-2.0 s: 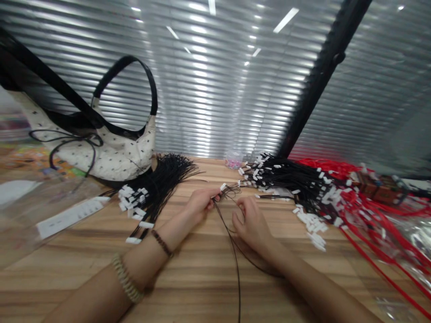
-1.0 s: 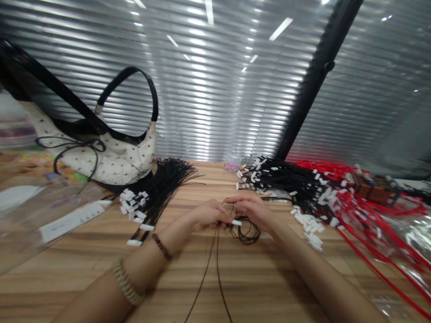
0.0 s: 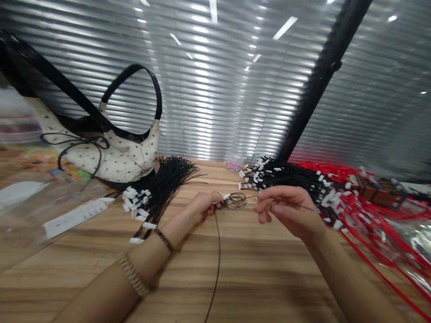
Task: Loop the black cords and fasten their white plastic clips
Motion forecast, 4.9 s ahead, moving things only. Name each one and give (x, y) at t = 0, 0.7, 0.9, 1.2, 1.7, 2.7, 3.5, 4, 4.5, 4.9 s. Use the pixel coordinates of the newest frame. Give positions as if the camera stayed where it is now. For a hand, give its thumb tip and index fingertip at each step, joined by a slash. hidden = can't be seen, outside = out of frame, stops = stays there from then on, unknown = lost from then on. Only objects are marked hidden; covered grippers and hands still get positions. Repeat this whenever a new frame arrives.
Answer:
black cord loops with white clips: (230, 200) (230, 202) (230, 202) (230, 202) (230, 204) (247, 224) (232, 205) (230, 202) stops
left hand: (225, 199)/(222, 203) (226, 200)/(223, 204) (226, 200)/(223, 204) (227, 200)/(223, 205) (228, 203)/(225, 208) (238, 219)/(237, 224) (231, 206)/(226, 212) (228, 200)/(223, 205) stops
right hand: (270, 205)/(258, 199) (226, 215)/(233, 228) (227, 216)/(234, 230) (227, 215)/(232, 230) (227, 217)/(228, 228) (242, 204)/(232, 201) outside (225, 216)/(225, 220) (226, 216)/(228, 223) (225, 215)/(228, 223)

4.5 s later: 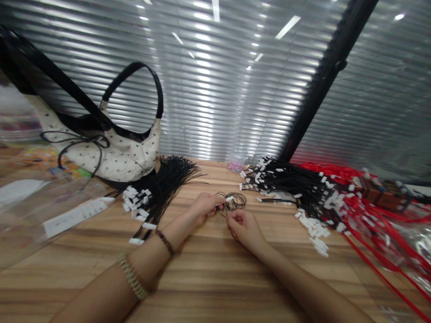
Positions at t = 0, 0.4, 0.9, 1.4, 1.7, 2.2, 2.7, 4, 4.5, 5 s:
right hand: (227, 218)/(229, 224) (226, 216)/(230, 224) (228, 215)/(231, 223) (230, 214)/(230, 224) (230, 217)/(230, 223) (228, 216)/(229, 218) (228, 212)/(231, 218) (233, 207)/(234, 214) (233, 206)/(232, 209) (233, 206)/(232, 209)

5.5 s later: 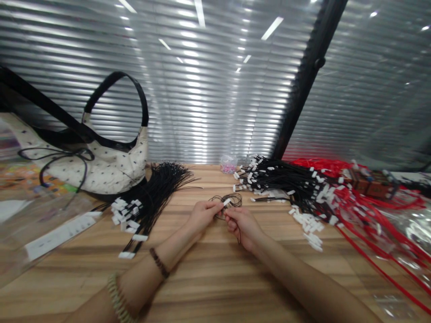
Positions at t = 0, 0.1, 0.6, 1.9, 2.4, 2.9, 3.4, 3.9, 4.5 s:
black cord loops with white clips: (227, 203) (227, 202) (209, 194) (234, 225) (234, 200) (228, 174) (228, 192) (230, 196) (272, 148)
left hand: (226, 204)/(224, 214) (225, 203)/(224, 211) (205, 187)/(204, 190) (236, 212)/(229, 225) (233, 196)/(228, 206) (172, 162)/(169, 162) (197, 174)/(195, 176) (198, 174)/(194, 174) (166, 157)/(187, 149)
right hand: (224, 211)/(225, 214) (223, 210)/(225, 214) (224, 208)/(227, 212) (247, 198)/(248, 199) (243, 196)/(245, 202) (292, 166)/(289, 172) (268, 174)/(270, 180) (266, 176)/(270, 182) (307, 151)/(307, 152)

